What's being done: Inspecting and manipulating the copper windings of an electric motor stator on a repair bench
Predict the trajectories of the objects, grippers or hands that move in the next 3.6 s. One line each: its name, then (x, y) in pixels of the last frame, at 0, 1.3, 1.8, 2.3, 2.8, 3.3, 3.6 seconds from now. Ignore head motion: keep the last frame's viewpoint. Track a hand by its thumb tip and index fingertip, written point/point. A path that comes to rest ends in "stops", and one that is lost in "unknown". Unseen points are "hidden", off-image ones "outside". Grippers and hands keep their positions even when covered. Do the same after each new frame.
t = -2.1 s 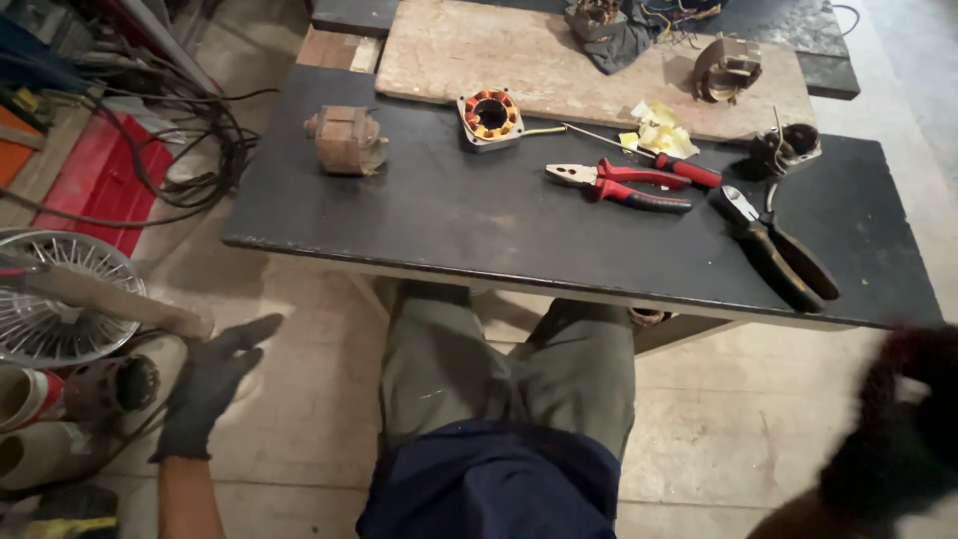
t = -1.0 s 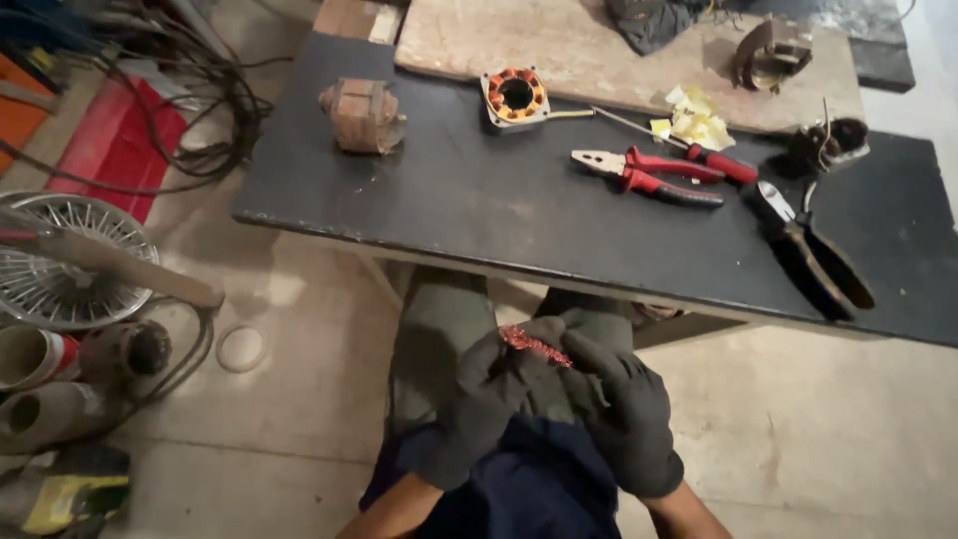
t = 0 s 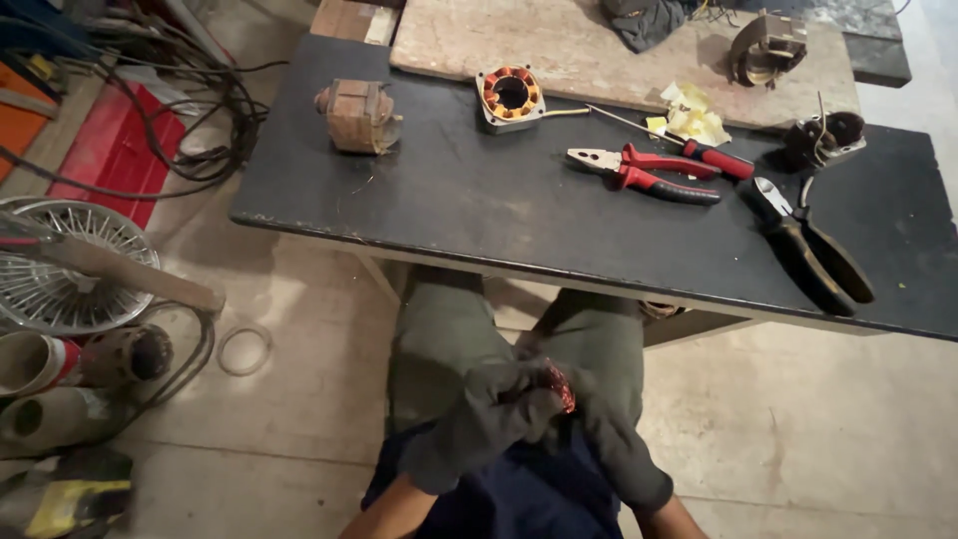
left hand: (558, 386)/(570, 375) (569, 402)/(576, 401) (567, 399)/(579, 398) (568, 401)/(582, 400) (566, 394)/(575, 391) (566, 387)/(579, 380) (549, 395)/(547, 386)
right hand: (580, 404)/(560, 373) (594, 429)/(589, 463) (591, 412)/(581, 429) (579, 419)/(556, 384) (584, 433)/(580, 402) (564, 414)/(556, 376) (584, 418)/(586, 442)

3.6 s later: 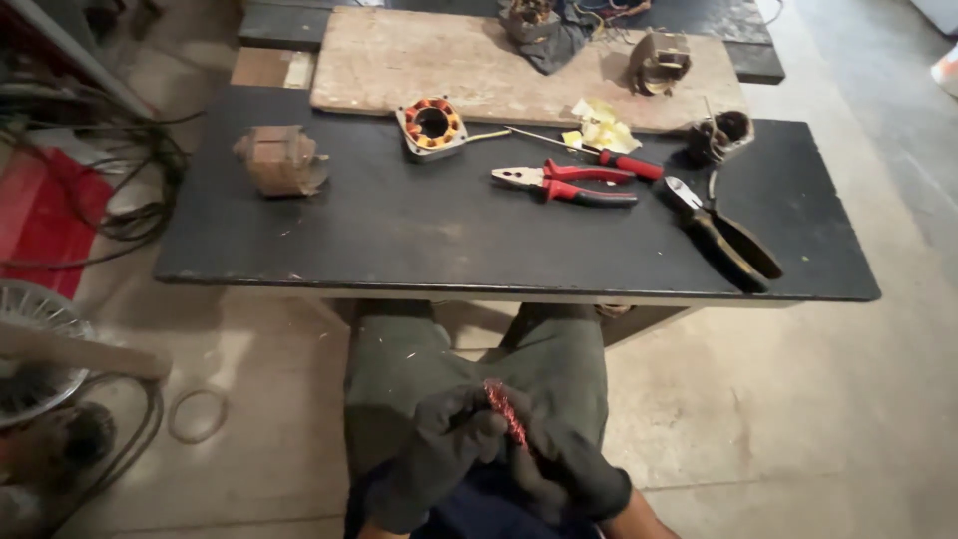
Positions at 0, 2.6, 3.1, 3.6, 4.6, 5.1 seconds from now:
left hand: (505, 413)/(503, 405) (503, 405)/(502, 407) (508, 422)/(520, 409) (513, 421)/(519, 413) (516, 422)/(529, 430) (508, 421)/(493, 415)
right hand: (542, 431)/(547, 455) (528, 445)/(521, 435) (554, 430)/(531, 406) (482, 533)/(492, 518) (529, 419)/(497, 389) (551, 423)/(516, 442)

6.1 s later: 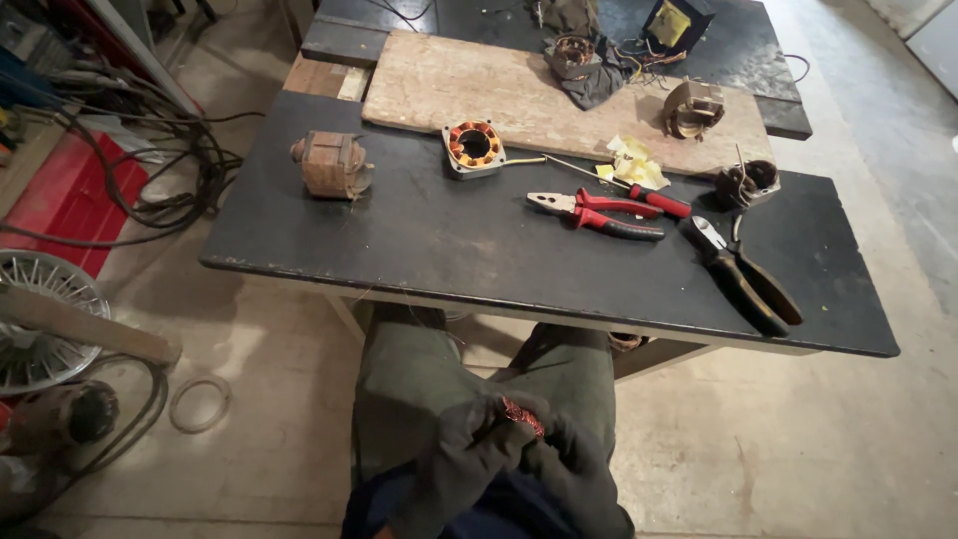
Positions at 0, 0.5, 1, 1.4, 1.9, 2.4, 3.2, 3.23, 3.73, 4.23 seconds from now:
left hand: (530, 419)/(540, 415) (527, 420)/(540, 415) (528, 419)/(536, 413) (526, 417)/(538, 411) (521, 415)/(536, 409) (524, 417)/(538, 408) (528, 418)/(538, 413) (527, 418)/(537, 413) (524, 436)/(502, 411) (522, 424)/(528, 422)
right hand: (530, 442)/(528, 441) (526, 450)/(525, 437) (527, 446)/(521, 433) (523, 444)/(521, 442) (521, 445)/(514, 429) (523, 444)/(518, 436) (531, 438)/(526, 430) (535, 438)/(521, 426) (563, 442)/(551, 416) (538, 451)/(545, 414)

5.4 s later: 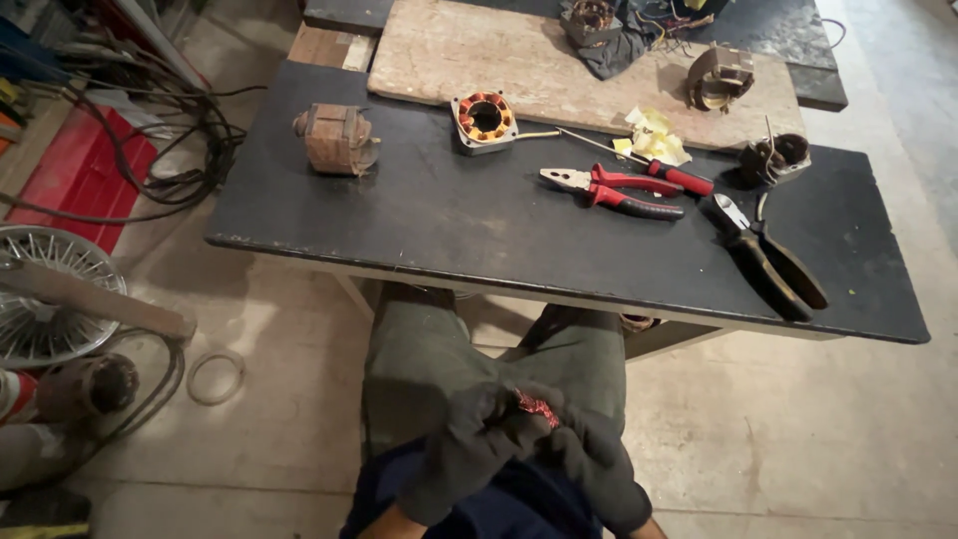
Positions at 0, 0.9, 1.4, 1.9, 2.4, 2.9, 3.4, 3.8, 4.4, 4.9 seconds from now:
twisted copper wire bundle: (537, 409) (732, 381) (531, 403) (570, 537) (665, 354) (628, 287) (579, 308) (542, 385) (569, 164) (524, 300)
left hand: (522, 421)/(547, 407) (522, 425)/(534, 414) (511, 364)/(480, 362) (525, 343)/(534, 347) (537, 359)/(557, 349) (527, 366)/(519, 366) (492, 320)/(484, 320) (513, 268)/(487, 273) (516, 249)/(522, 247) (501, 233)/(495, 221)
right hand: (561, 432)/(553, 429) (738, 398)/(718, 426) (610, 440)/(611, 424) (614, 512)/(612, 510) (704, 350)/(692, 400) (675, 332)/(656, 336) (638, 320)/(599, 304) (599, 363)/(612, 369) (598, 193)/(571, 197) (589, 261)/(580, 274)

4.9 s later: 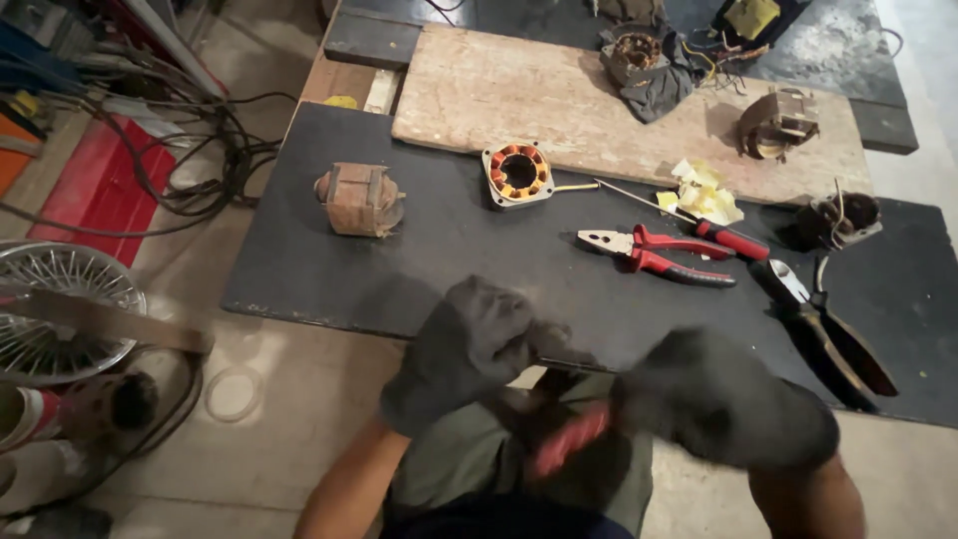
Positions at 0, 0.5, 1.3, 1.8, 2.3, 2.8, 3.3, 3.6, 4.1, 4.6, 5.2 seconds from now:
twisted copper wire bundle: (572, 440) (553, 311) (522, 245) (501, 221) (440, 230) (434, 219) (462, 215) (455, 216) (574, 264) (702, 295) (667, 300)
rusty brown motor stator: (359, 199) (359, 199) (359, 199) (359, 199) (359, 199) (359, 199) (359, 199) (361, 194) (430, 241) (551, 282) (557, 280)
left hand: (541, 341)/(535, 326) (532, 301)/(491, 313) (476, 255)/(445, 275) (452, 254)/(441, 260) (430, 248)/(415, 230) (408, 213)/(403, 192) (360, 211)/(323, 174) (399, 195)/(344, 149) (479, 245)/(412, 198) (588, 265)/(526, 245) (506, 329)/(479, 268)
right hand: (652, 410)/(634, 405) (592, 350)/(548, 361) (544, 283)/(560, 282) (544, 274)/(550, 236) (480, 244)/(479, 288) (436, 263)/(446, 185) (440, 235)/(439, 205) (434, 231)/(432, 199) (539, 269)/(548, 239) (682, 305)/(678, 284) (651, 302)/(644, 302)

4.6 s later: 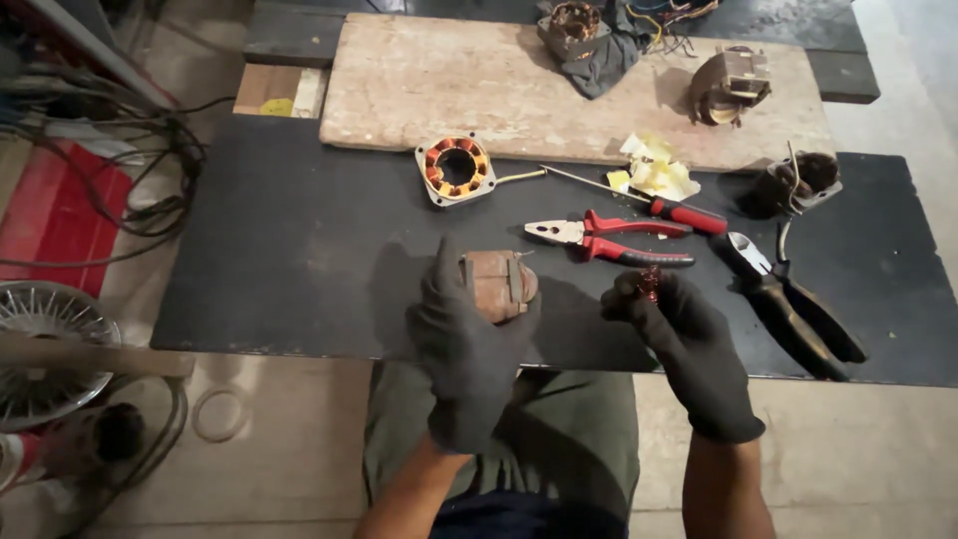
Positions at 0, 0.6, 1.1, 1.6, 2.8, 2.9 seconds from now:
twisted copper wire bundle: (648, 284) (617, 291) (616, 268) (564, 261) (581, 271) hidden
left hand: (527, 265)/(454, 253) (440, 345)/(407, 282) (454, 281)/(442, 245) (429, 287)/(444, 269) (427, 283)/(430, 257) (430, 283)/(437, 264)
right hand: (625, 299)/(622, 276) (599, 296)/(593, 296) (591, 277)/(612, 264) (570, 314)/(561, 277) (534, 308)/(543, 294) (528, 301)/(533, 276)

